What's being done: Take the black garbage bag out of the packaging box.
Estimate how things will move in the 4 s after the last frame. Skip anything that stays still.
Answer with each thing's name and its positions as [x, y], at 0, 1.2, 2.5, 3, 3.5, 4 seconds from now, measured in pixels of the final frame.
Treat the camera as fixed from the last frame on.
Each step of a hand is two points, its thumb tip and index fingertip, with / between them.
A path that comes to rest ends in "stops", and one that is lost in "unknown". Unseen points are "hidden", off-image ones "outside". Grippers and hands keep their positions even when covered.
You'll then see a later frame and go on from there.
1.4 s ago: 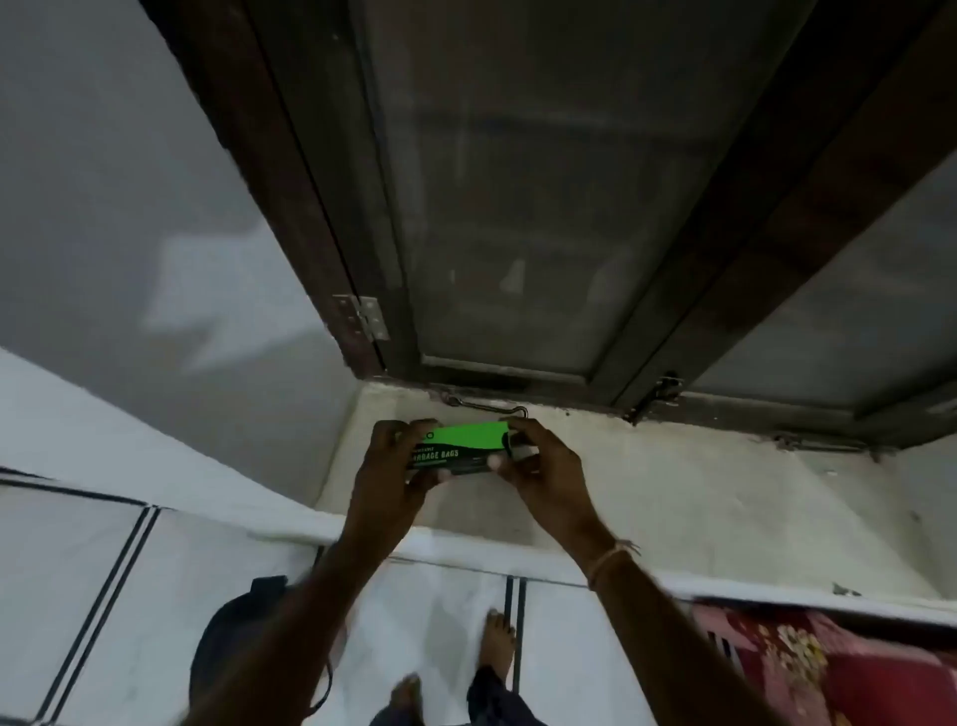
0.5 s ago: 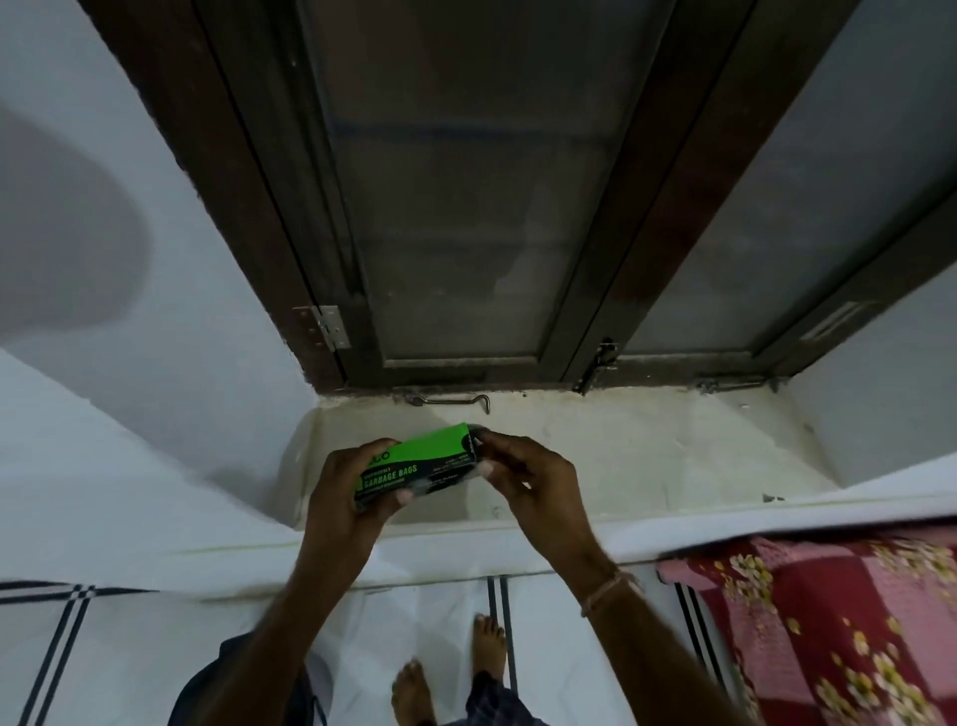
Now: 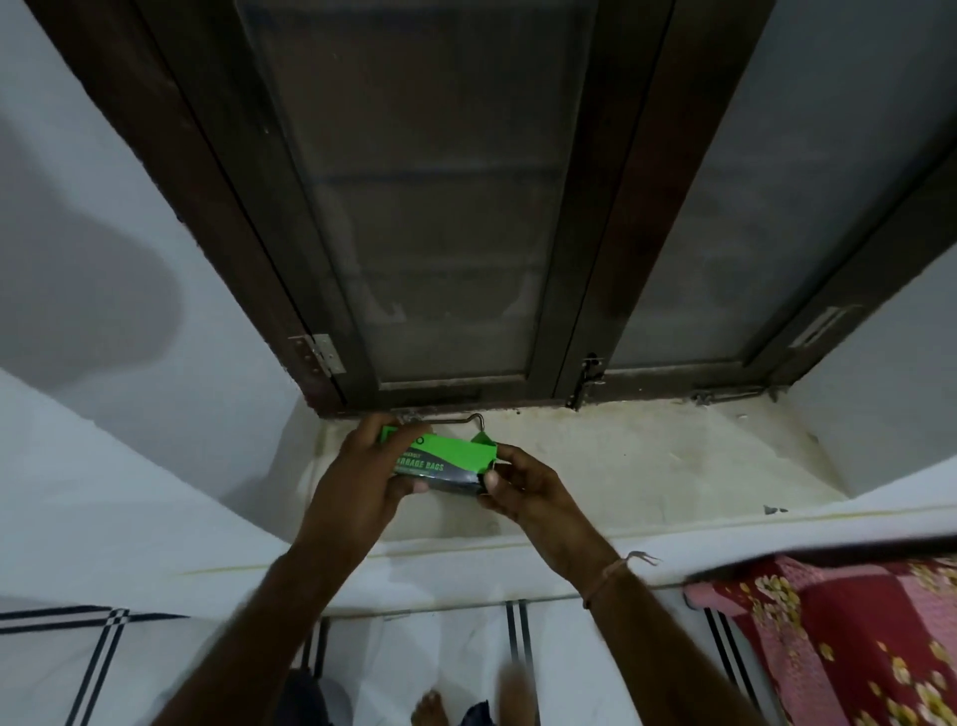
green and black garbage bag box: [440, 460] [394, 477] stops
roll of black garbage bags: hidden [486, 459] [437, 506] [424, 506] [421, 508] [422, 517]
left hand: [422, 484]/[427, 430] [468, 450]/[476, 440] [437, 455]/[460, 457] [426, 460]/[453, 458] [414, 460]/[449, 463] [413, 468]/[450, 466]
right hand: [488, 476]/[480, 447] [490, 453]/[488, 446] [475, 447]/[489, 475] [475, 442]/[478, 465] [482, 445]/[479, 456] [481, 452]/[475, 463]

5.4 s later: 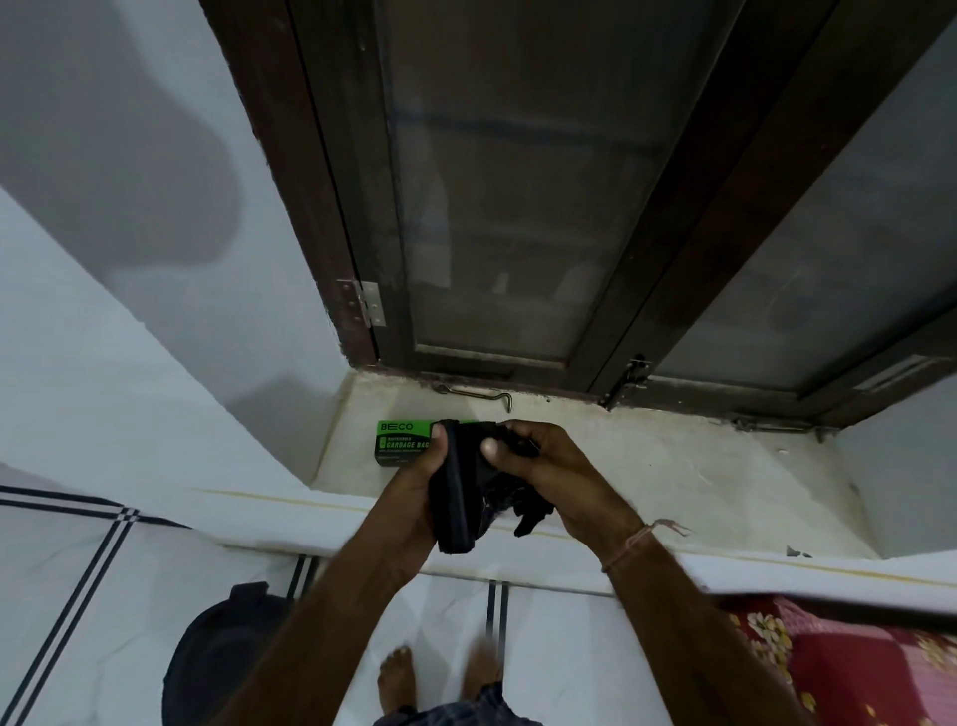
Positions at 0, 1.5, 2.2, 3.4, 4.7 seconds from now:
roll of black garbage bags: [452, 486] [441, 487] [435, 490] [420, 494] [423, 490]
left hand: [441, 429]/[485, 438] [429, 445]/[468, 444] [416, 445]/[454, 449] [429, 445]/[435, 433] [441, 457]/[415, 445]
right hand: [483, 440]/[478, 447] [504, 441]/[494, 446] [510, 436]/[498, 444] [524, 425]/[506, 440] [524, 437]/[522, 460]

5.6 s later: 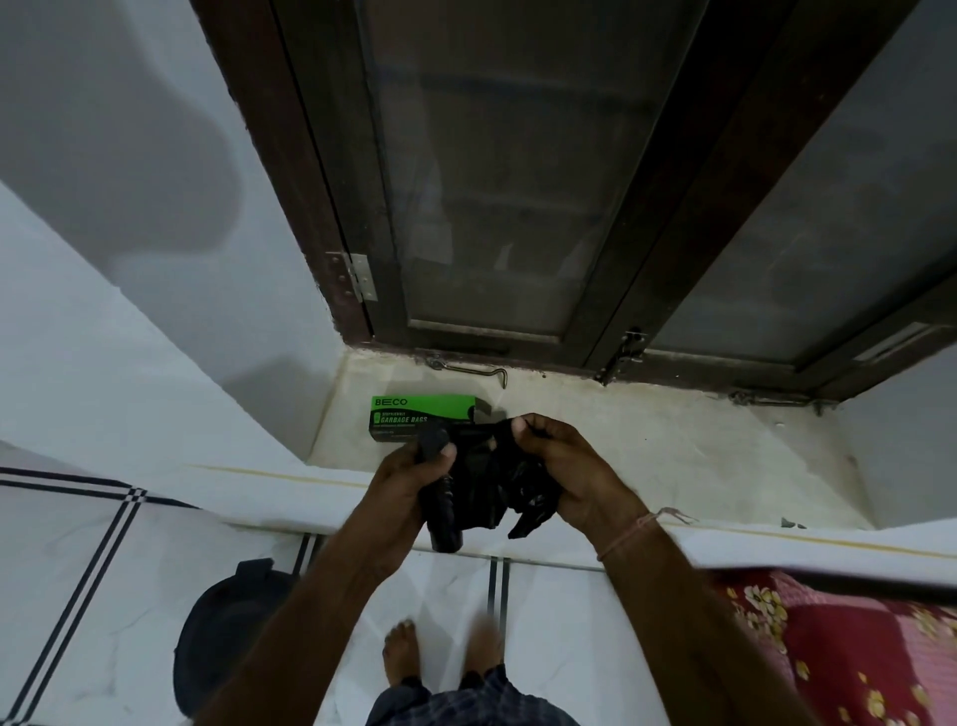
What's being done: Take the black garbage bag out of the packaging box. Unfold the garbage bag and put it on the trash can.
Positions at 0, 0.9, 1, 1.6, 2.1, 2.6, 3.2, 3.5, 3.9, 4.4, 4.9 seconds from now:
green and black garbage bag box: [423, 416] [423, 416] [423, 416] [423, 416] [423, 416] [427, 411] [447, 416] [440, 413] [437, 412] stops
roll of black garbage bags: [440, 488] [415, 479] [413, 475] [433, 438] [448, 444] [518, 431] [517, 420] hidden hidden hidden hidden
single black garbage bag: [510, 479] [509, 484] [506, 478] [490, 531] [498, 535] [548, 515] [515, 494] [515, 480] [514, 487] [495, 479] [498, 487]
left hand: [454, 449]/[465, 433] [417, 430]/[428, 429] [417, 425]/[425, 425] [407, 403]/[437, 404] [421, 415]/[428, 416] [425, 460]/[407, 391] [437, 446]/[433, 398] [431, 443]/[418, 397] [427, 443]/[416, 396] stops
right hand: [509, 424]/[499, 437] [503, 408]/[489, 428] [505, 400]/[480, 428] [422, 473]/[441, 425] [466, 458]/[460, 431] [544, 435]/[534, 431] [509, 422]/[516, 408] [508, 420]/[531, 381] [510, 414]/[518, 391] [490, 412]/[495, 388] [488, 420]/[491, 395]

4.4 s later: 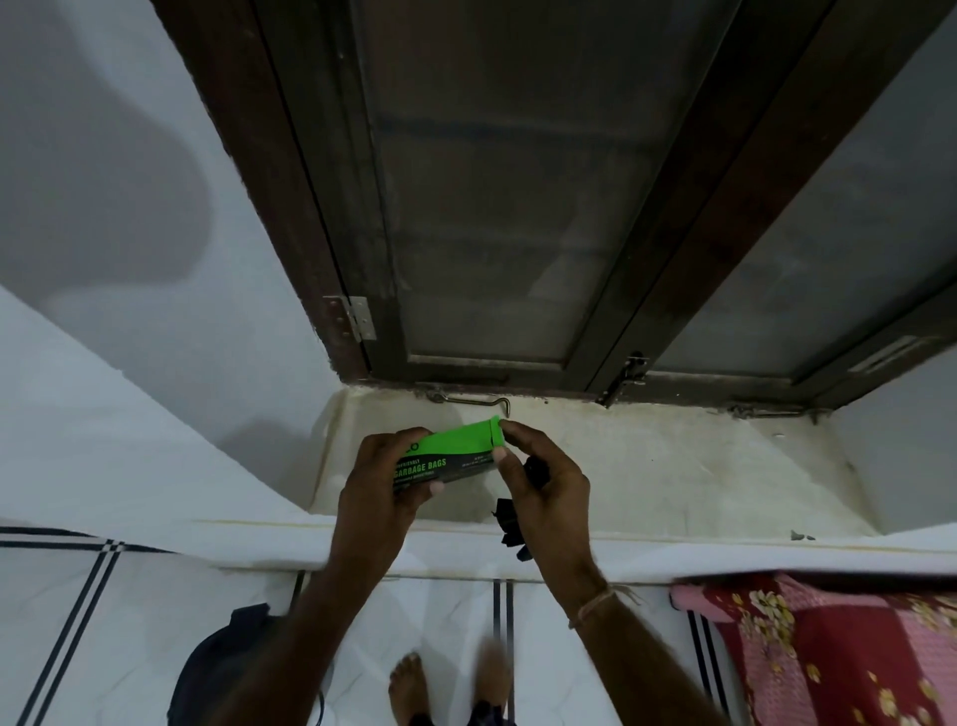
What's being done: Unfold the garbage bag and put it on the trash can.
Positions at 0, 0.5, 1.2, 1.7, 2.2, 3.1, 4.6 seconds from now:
green and black garbage bag box: [447, 455] [443, 458] [436, 454] [396, 470] [396, 470] [396, 470] [411, 432]
single black garbage bag: [513, 521] [516, 529] [497, 528] [462, 569] outside outside [317, 612]
left hand: [437, 483]/[422, 432] [433, 488]/[418, 437] [425, 478]/[416, 431] [476, 554]/[460, 530] [254, 678]/[262, 686] outside [308, 595]/[314, 582]
right hand: [502, 450]/[505, 425] [501, 459]/[501, 432] [473, 471]/[481, 428] [470, 467]/[435, 489] [280, 713]/[284, 700] outside [437, 464]/[447, 418]

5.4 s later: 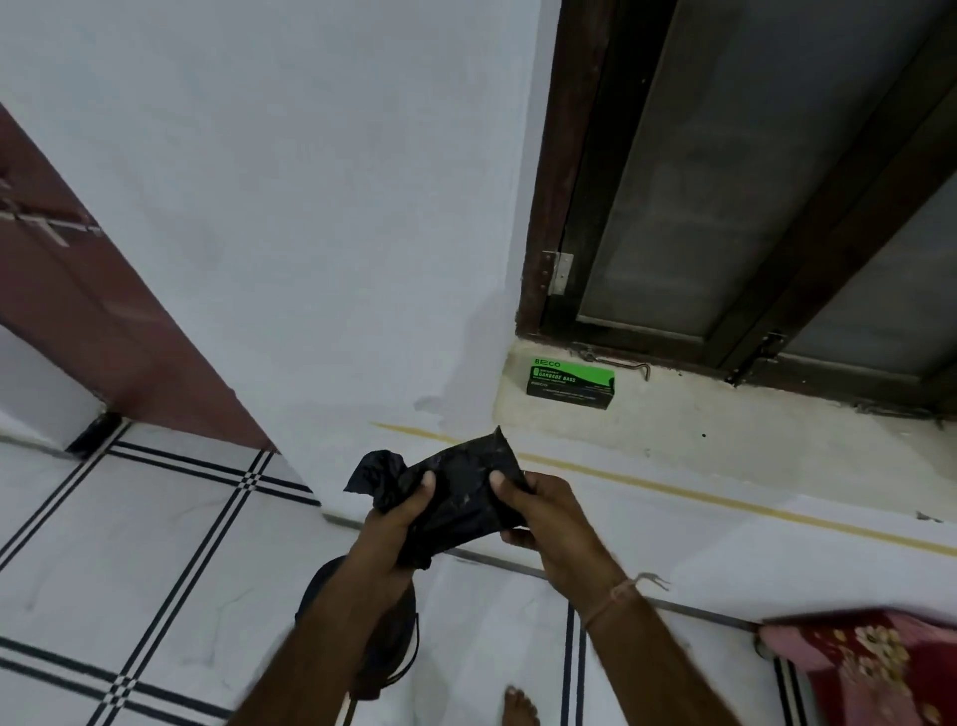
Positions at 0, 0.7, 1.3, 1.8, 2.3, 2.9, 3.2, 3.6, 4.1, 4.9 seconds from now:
single black garbage bag: [447, 497] outside outside outside outside outside outside outside [4, 616] outside
left hand: [434, 475]/[444, 476] [56, 706]/[103, 675] outside outside outside outside outside outside outside outside
right hand: [493, 476]/[486, 493] outside outside outside outside/[21, 706] outside outside [210, 723]/outside [20, 667]/[6, 673] [119, 715]/[183, 651]

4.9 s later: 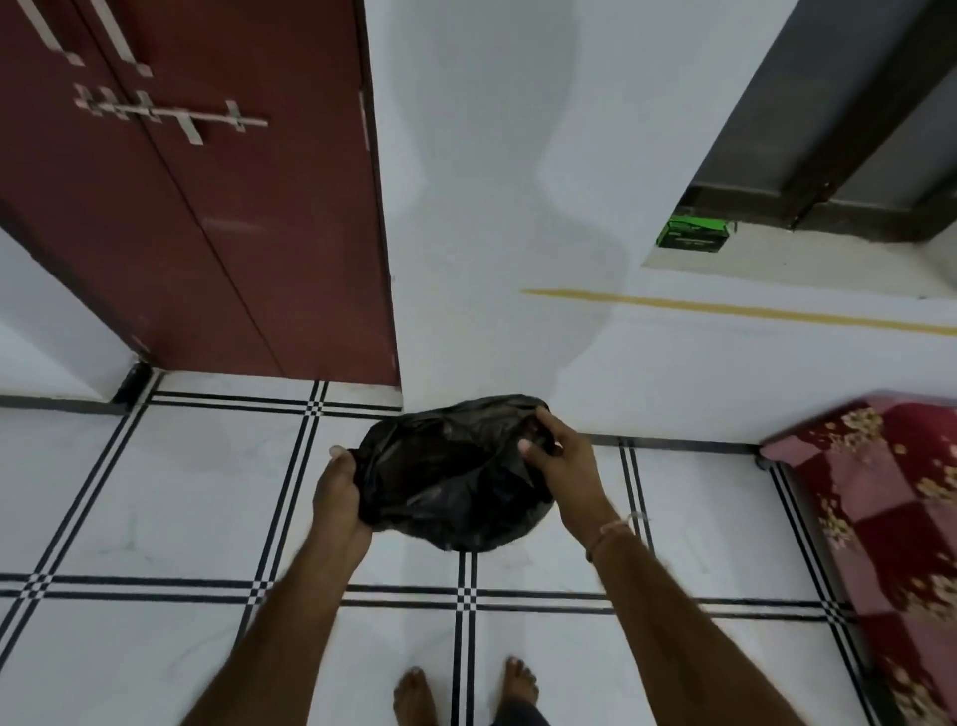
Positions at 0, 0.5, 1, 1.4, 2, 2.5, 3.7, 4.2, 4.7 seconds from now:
single black garbage bag: [453, 473] [477, 466] [526, 458] [536, 445] [492, 481] [476, 454] [479, 466] [482, 472] [477, 457]
left hand: [348, 444]/[381, 451] [382, 446]/[423, 448] [489, 464]/[514, 488] [498, 443]/[519, 449] [433, 474]/[452, 477] [411, 442]/[430, 440] [425, 474]/[435, 477] [426, 485]/[438, 479] [437, 457]/[443, 452]
right hand: [519, 446]/[533, 411] [529, 464]/[549, 423] [561, 459]/[579, 422] [558, 450]/[574, 423] [531, 477]/[536, 461] [523, 446]/[524, 426] [541, 469]/[529, 473] [527, 465]/[534, 466] [500, 444]/[500, 434]

